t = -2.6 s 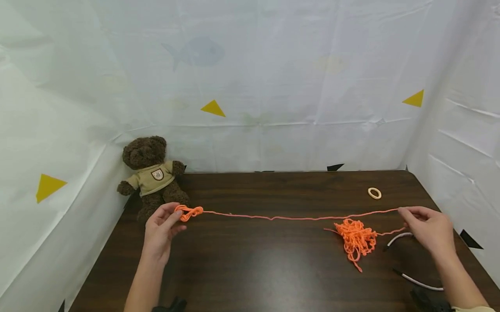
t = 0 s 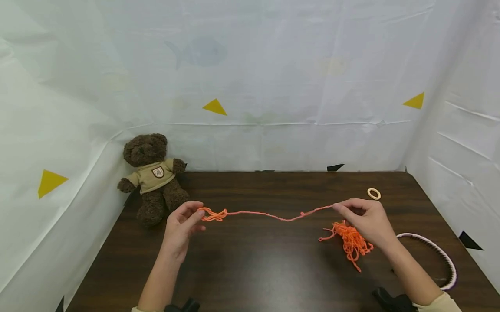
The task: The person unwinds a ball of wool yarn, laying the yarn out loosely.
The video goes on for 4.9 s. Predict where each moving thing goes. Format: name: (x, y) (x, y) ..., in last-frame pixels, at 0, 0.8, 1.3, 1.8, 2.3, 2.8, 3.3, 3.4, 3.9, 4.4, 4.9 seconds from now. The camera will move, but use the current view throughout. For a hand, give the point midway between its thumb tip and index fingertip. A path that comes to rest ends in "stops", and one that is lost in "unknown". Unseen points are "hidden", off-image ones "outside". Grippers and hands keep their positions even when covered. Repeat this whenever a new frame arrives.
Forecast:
orange wool yarn: (285, 219) (293, 211) (289, 225) (281, 231) (254, 232) (237, 225) (252, 210) (254, 207) (267, 203) (271, 209) (281, 211)
left hand: (208, 205) (196, 204) (191, 205) (203, 205) (214, 206) (217, 207) (213, 208) (212, 208) (209, 209) (204, 207) (196, 210)
right hand: (333, 206) (395, 196) (381, 212) (352, 206) (261, 225) (243, 229) (274, 212) (281, 207) (306, 198) (314, 199) (341, 194)

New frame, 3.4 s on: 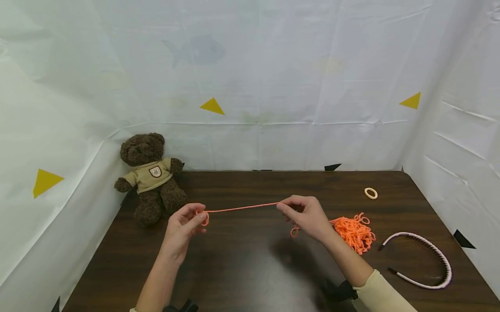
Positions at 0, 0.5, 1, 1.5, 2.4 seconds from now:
orange wool yarn: (252, 206) (265, 202) (269, 209) (279, 210) (289, 216)
left hand: (210, 208) (207, 209) (201, 207) (193, 210) (210, 217)
right hand: (279, 206) (304, 198) (312, 199) (339, 193) (361, 206)

